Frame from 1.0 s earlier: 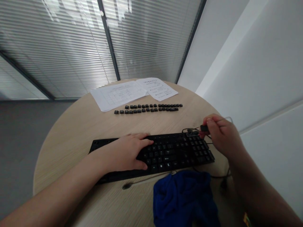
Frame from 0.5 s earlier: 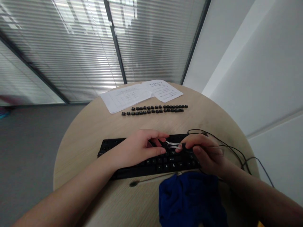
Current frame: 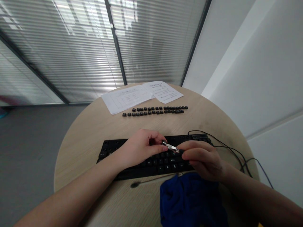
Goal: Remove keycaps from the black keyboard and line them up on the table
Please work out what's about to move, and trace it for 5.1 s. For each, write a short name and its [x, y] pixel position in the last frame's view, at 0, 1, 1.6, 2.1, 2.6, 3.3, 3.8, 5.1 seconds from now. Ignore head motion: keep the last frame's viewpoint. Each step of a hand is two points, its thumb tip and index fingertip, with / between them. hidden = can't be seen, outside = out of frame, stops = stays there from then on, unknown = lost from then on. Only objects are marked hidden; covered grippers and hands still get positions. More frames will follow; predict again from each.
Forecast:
metal keycap puller with black handle: [179, 151] [179, 148] [186, 143] hidden hidden hidden hidden hidden
black keycap: [163, 143] [162, 141] [158, 132] [170, 147] [189, 120] [184, 110] stops
left hand: [167, 149]/[166, 148] [164, 148]/[163, 146] [161, 138]/[161, 132] [171, 152]/[178, 150] [160, 143]/[164, 137] [149, 142]/[145, 140] [150, 142]/[145, 141] [150, 141]/[150, 138]
right hand: [189, 163]/[183, 162] [191, 156]/[185, 158] [206, 160]/[189, 153] [176, 151]/[171, 144] [190, 123]/[188, 120] [186, 112]/[184, 110] [189, 107]/[187, 107] [197, 125]/[197, 136]

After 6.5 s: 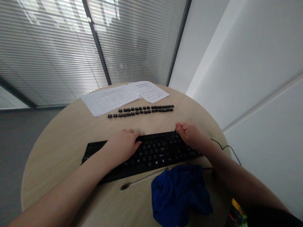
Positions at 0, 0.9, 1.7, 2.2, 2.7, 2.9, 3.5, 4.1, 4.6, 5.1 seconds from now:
metal keycap puller with black handle: hidden [182, 132] hidden hidden hidden [183, 131] [191, 127] [171, 146] [168, 151] hidden
black keycap: hidden hidden hidden hidden hidden hidden [180, 130] [155, 143] [152, 143] [160, 144]
left hand: [140, 141]/[139, 139] [140, 141]/[139, 140] [140, 141]/[138, 140] [140, 141]/[139, 140] [140, 141]/[139, 139] [140, 141]/[139, 139] [140, 142]/[138, 141] [157, 149]/[160, 145] [157, 149]/[152, 147] [159, 149]/[164, 141]
right hand: [176, 125]/[180, 134] [181, 121]/[182, 131] [179, 122]/[181, 132] [177, 123]/[181, 133] [180, 121]/[181, 132] [181, 121]/[181, 132] [195, 113]/[191, 127] [180, 150]/[174, 155] [179, 164]/[173, 163] [175, 150]/[165, 145]

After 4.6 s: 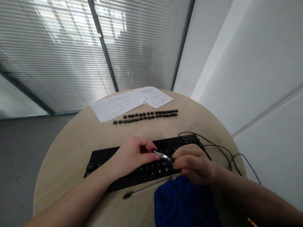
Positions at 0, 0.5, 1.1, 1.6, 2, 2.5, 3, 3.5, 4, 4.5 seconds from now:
metal keycap puller with black handle: [170, 160] hidden hidden hidden hidden [199, 131] [193, 133] hidden hidden hidden
black keycap: [154, 151] [162, 153] [185, 113] [179, 113] stops
left hand: [160, 157]/[155, 155] [162, 157]/[168, 148] [152, 154]/[155, 139] [145, 159]/[150, 142] [146, 159]/[151, 142] [156, 165]/[156, 144] [155, 165]/[157, 144] unknown
right hand: [182, 175]/[176, 173] [178, 159]/[167, 153] [187, 117]/[184, 115] [182, 115]/[179, 114] [185, 109]/[183, 106] [198, 119]/[195, 133] [191, 125]/[192, 136] [187, 127]/[189, 137] [186, 128]/[188, 138] [187, 131]/[188, 140]

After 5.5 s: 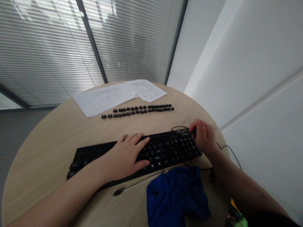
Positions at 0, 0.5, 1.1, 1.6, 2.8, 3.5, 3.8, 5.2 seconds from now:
metal keycap puller with black handle: [193, 131] [173, 151] [169, 151] [168, 152] hidden hidden hidden hidden
black keycap: [181, 132] [155, 150] [152, 145] [150, 141] [167, 135] [174, 107] stops
left hand: [147, 161]/[149, 140] [155, 153]/[160, 146] [154, 147]/[154, 145] [151, 145]/[151, 141] [155, 150]/[158, 135] [147, 150]/[148, 137] [147, 150]/[148, 137] [151, 153]/[150, 137]
right hand: [198, 121]/[190, 133] [183, 157]/[176, 159] [178, 162]/[171, 161] [179, 165]/[171, 162] [169, 135]/[166, 133] [175, 110]/[174, 108] [180, 101]/[180, 102] [186, 119]/[188, 130]

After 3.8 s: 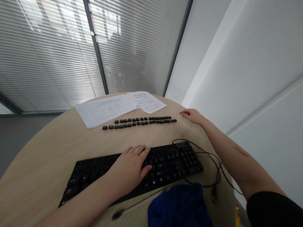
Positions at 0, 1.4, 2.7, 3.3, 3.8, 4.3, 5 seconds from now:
metal keycap puller with black handle: hidden hidden [192, 142] [194, 140] [194, 140] [194, 141] [193, 149]
left hand: [150, 164]/[150, 149] [153, 167]/[151, 149] [152, 168]/[153, 149] [151, 168]/[155, 153] [152, 168]/[155, 154] [152, 168]/[155, 154] [153, 165]/[155, 146]
right hand: [180, 114]/[180, 115] [188, 132]/[189, 143] [186, 143]/[186, 147] [188, 138]/[186, 144] [187, 137]/[186, 144] [187, 140]/[186, 145] [187, 148]/[184, 151]

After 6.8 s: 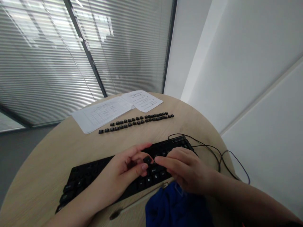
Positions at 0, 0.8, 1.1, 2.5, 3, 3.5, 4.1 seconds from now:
black keycap: [148, 161] [179, 115] [175, 114] stops
left hand: [148, 163]/[152, 145] [139, 162]/[143, 146] [140, 164]/[143, 149] [149, 165]/[149, 149] stops
right hand: [169, 172]/[157, 163] [180, 117]/[178, 115] [177, 116]/[174, 115] [189, 125]/[189, 136] [185, 129]/[186, 139] [183, 130]/[185, 140] [190, 125]/[190, 137]

